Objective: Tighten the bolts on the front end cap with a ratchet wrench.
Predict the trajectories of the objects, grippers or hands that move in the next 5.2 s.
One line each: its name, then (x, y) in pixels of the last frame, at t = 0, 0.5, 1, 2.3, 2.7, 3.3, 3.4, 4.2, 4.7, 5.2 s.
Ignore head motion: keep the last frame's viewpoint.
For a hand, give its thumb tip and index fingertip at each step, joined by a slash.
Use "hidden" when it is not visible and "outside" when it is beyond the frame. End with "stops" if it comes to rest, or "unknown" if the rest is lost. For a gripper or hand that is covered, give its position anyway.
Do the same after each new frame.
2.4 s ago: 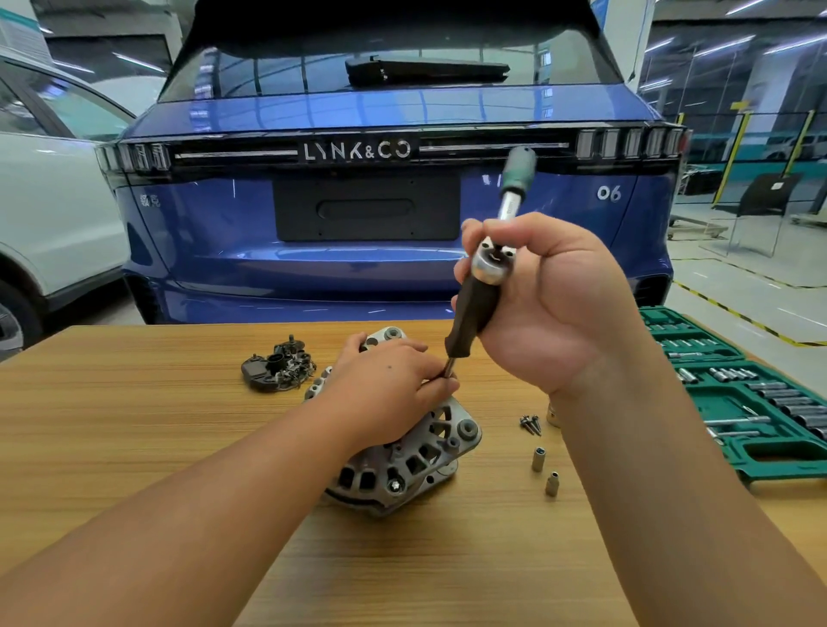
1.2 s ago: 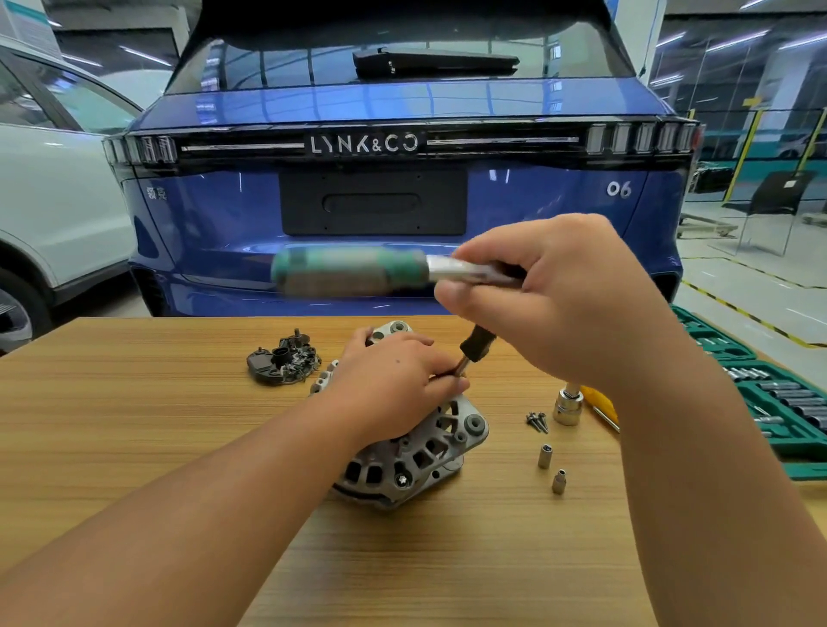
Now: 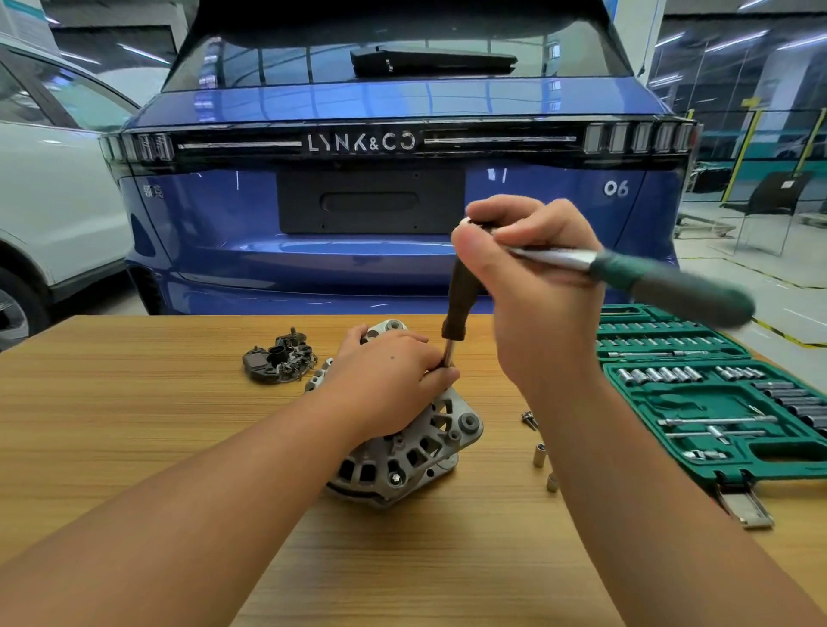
green-handled ratchet wrench: (607, 268) (469, 278) (344, 287) (572, 225) (588, 237) (490, 316) (481, 304) (340, 298) (304, 189) (188, 149)
black-handled socket driver: (459, 308) (452, 328) (445, 347) (464, 316) (467, 316) (462, 307) (462, 287) (412, 334) (372, 322) (279, 318)
silver alternator: (394, 438) (394, 437) (394, 436) (394, 438) (393, 436) (396, 435) (396, 436) (349, 444) (313, 444) (282, 471)

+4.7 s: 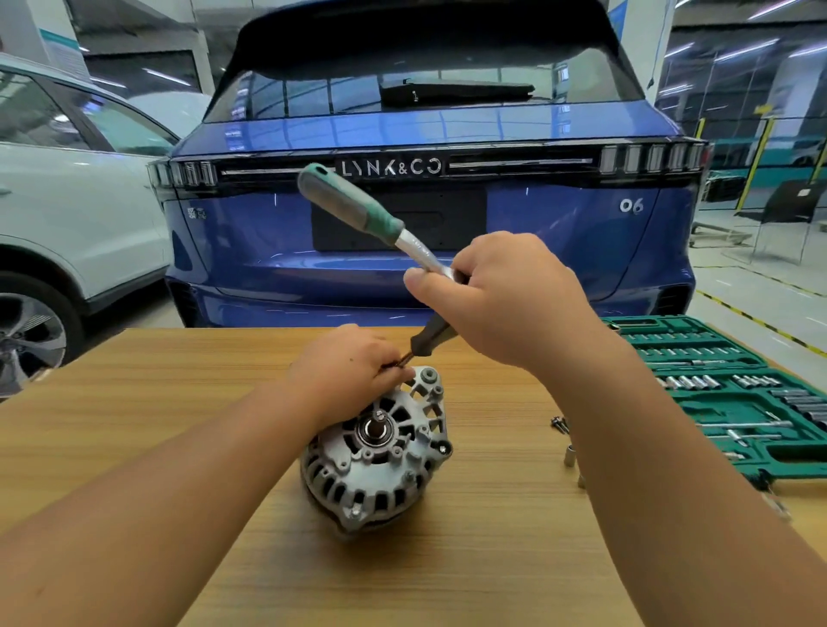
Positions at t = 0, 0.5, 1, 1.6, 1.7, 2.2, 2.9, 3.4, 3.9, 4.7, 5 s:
green-handled ratchet wrench: (392, 231) (310, 205) (333, 220) (436, 233) (442, 231) (444, 357) (318, 239) (395, 213) (469, 263) (457, 256) (502, 296)
black-handled socket driver: (432, 336) (360, 333) (349, 358) (399, 348) (391, 343) (385, 344) (404, 354) (388, 337) (363, 343) (385, 345) (373, 340)
silver alternator: (375, 442) (353, 464) (354, 486) (369, 474) (370, 479) (365, 485) (370, 479) (362, 484) (354, 486) (366, 484) (356, 486)
left hand: (415, 368)/(388, 383) (364, 364)/(333, 397) (369, 382)/(344, 404) (407, 385)/(383, 401) (409, 387)/(385, 404) (385, 382)/(360, 409) (399, 381)/(370, 406) (385, 389)/(371, 400) (381, 392)/(363, 409) (395, 388)/(390, 395) (392, 389)/(368, 412)
right hand: (407, 267)/(482, 312) (298, 250)/(287, 269) (286, 268)/(301, 271) (403, 271)/(378, 248) (397, 272)/(383, 254) (383, 282)/(369, 262) (344, 284)/(411, 323) (367, 273)/(378, 255) (326, 307)/(376, 265) (369, 280)/(367, 251) (351, 279)/(366, 242)

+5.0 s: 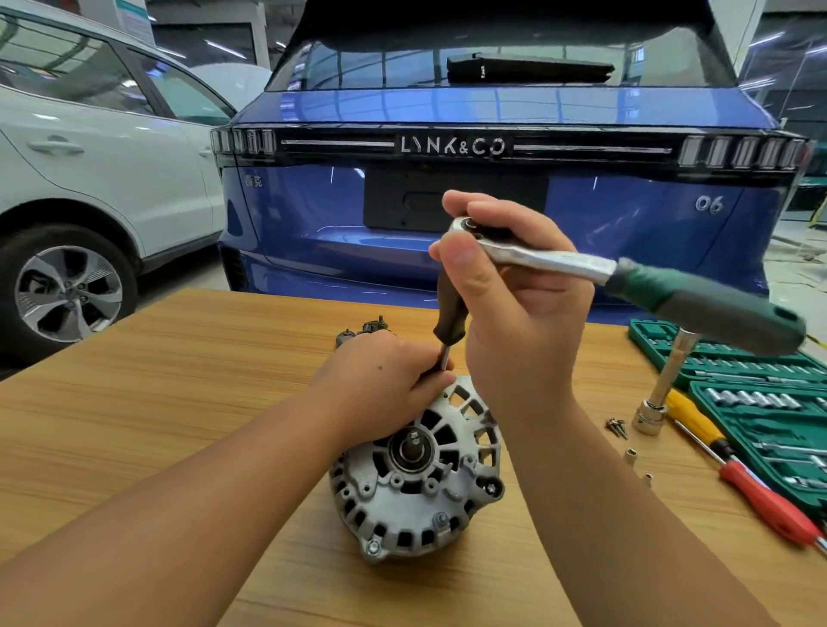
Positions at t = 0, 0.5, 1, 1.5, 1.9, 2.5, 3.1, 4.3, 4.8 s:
green-handled ratchet wrench: (618, 275) (570, 214) (618, 249) (593, 273) (545, 206) (571, 216) (587, 295) (618, 299) (576, 224)
left hand: (456, 368)/(430, 388) (449, 372)/(428, 386) (453, 368)/(430, 391) (437, 366)/(412, 385) (454, 366)/(437, 378) (453, 371)/(445, 380) (442, 365)/(412, 387) (454, 370)/(418, 389) (455, 360)/(421, 385)
right hand: (445, 245)/(470, 206) (532, 199)/(430, 205) (455, 235)/(456, 206) (510, 219)/(424, 208) (506, 198)/(444, 217) (483, 255)/(482, 216) (465, 249)/(451, 223) (435, 255)/(474, 212) (536, 196)/(440, 194)

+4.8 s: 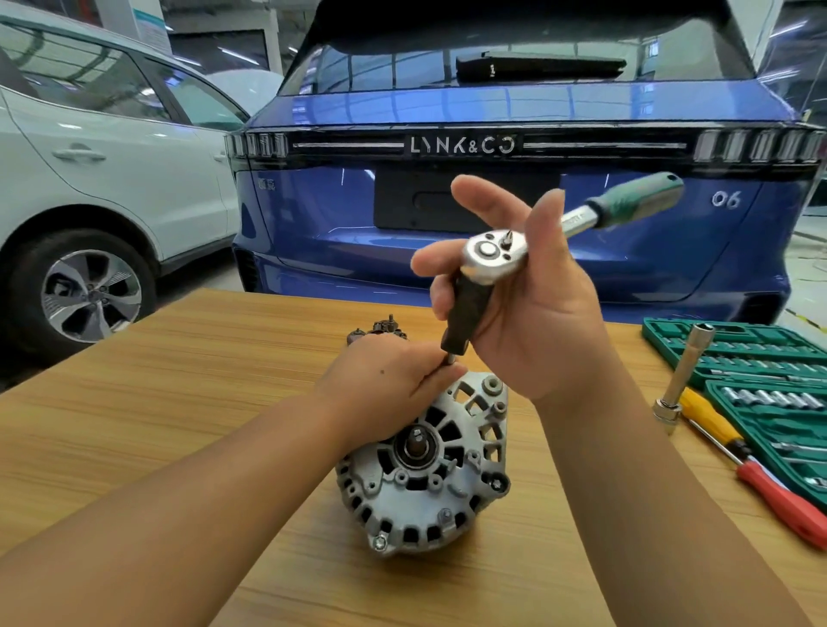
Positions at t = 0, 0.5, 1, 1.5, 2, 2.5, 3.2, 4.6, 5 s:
green-handled ratchet wrench: (580, 219) (648, 254) (640, 293) (555, 191) (592, 208) (605, 254) (620, 297) (649, 299) (667, 262)
black-handled socket driver: (464, 318) (482, 314) (480, 306) (494, 313) (456, 310) (453, 303) (457, 316) (478, 325) (493, 315)
silver alternator: (419, 455) (431, 455) (432, 454) (436, 453) (419, 457) (419, 455) (428, 456) (434, 456) (435, 455)
left hand: (463, 357)/(430, 382) (481, 365)/(455, 378) (476, 361)/(443, 382) (486, 364)/(450, 383) (469, 364)/(431, 385) (456, 354)/(419, 382) (464, 366)/(425, 384) (494, 379)/(458, 381) (492, 378)/(451, 380)
right hand: (539, 191)/(445, 191) (485, 230)/(478, 217) (516, 209)/(484, 208) (543, 206)/(490, 224) (447, 251)/(464, 214) (478, 217)/(460, 196) (455, 233)/(467, 204) (467, 224)/(473, 218) (540, 178)/(483, 218)

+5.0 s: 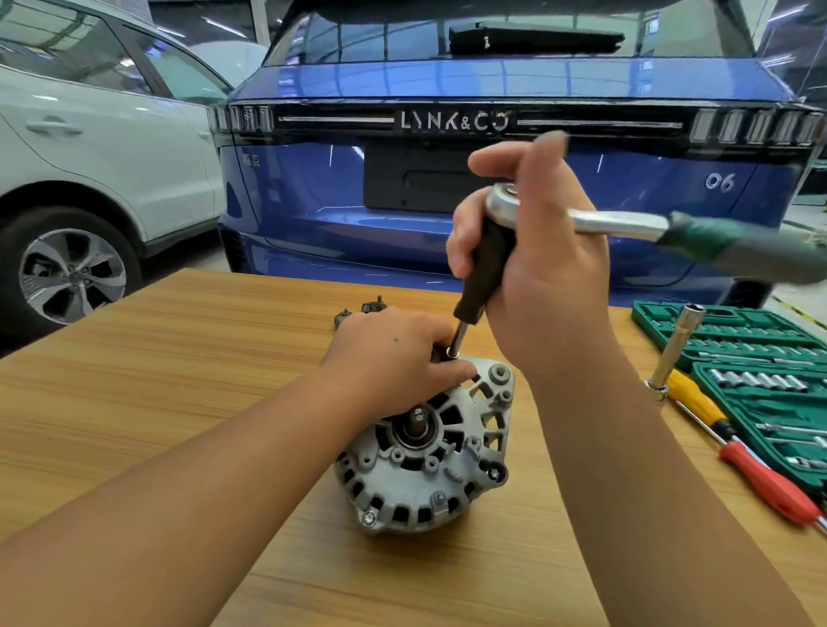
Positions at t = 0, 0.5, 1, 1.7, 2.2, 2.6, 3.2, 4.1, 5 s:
green-handled ratchet wrench: (662, 229) (669, 227) (666, 273) (658, 207) (649, 216) (647, 210) (668, 230) (635, 379) (638, 438)
black-handled socket driver: (478, 287) (481, 295) (477, 315) (489, 297) (465, 295) (478, 287) (480, 295) (465, 295) (457, 341)
silver alternator: (420, 434) (426, 436) (427, 435) (423, 438) (415, 437) (417, 436) (418, 438) (417, 439) (440, 425)
left hand: (479, 357)/(437, 359) (496, 361)/(450, 362) (491, 355)/(454, 369) (480, 344)/(457, 361) (476, 345)/(436, 372) (465, 339)/(438, 362) (481, 345)/(447, 365) (462, 324)/(449, 352) (490, 383)/(486, 372)
right hand: (530, 138)/(469, 182) (472, 174)/(471, 197) (497, 164)/(500, 191) (517, 185)/(482, 176) (438, 202)/(463, 183) (497, 148)/(471, 165) (515, 150)/(473, 213) (506, 194)/(514, 184) (564, 293)/(509, 285)

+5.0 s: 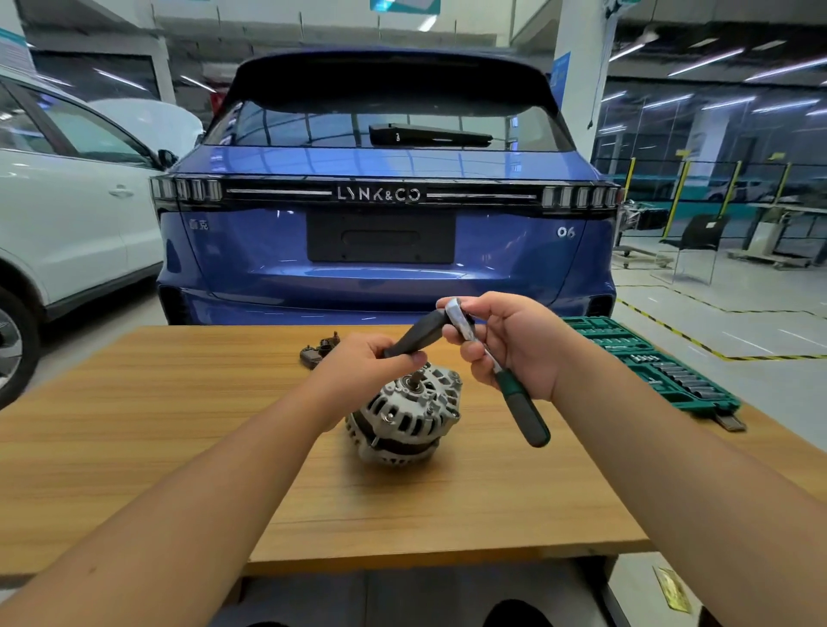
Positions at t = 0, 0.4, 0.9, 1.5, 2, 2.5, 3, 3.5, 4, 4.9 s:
green-handled ratchet wrench: (499, 371) (525, 381) (602, 438) hidden hidden hidden hidden hidden hidden (596, 451)
black-handled socket driver: (412, 339) (435, 345) (528, 338) (527, 396) (554, 413) (539, 421) (532, 416) (526, 415) (522, 409) (568, 435)
left hand: (431, 354)/(428, 355) (445, 360)/(436, 363) (517, 352)/(520, 376) (516, 413)/(521, 409) (543, 436)/(547, 459) (522, 446)/(513, 473) (514, 441)/(508, 471) (509, 441)/(508, 469) (507, 432)/(507, 460) (544, 450)/(538, 457)
right hand: (460, 309)/(435, 308) (488, 322)/(463, 314) (581, 408)/(566, 393) (559, 375)/(561, 395) (567, 354)/(560, 366) (553, 368)/(545, 384) (546, 364)/(535, 378) (538, 362)/(526, 374) (532, 355)/(522, 368) (544, 404)/(552, 396)

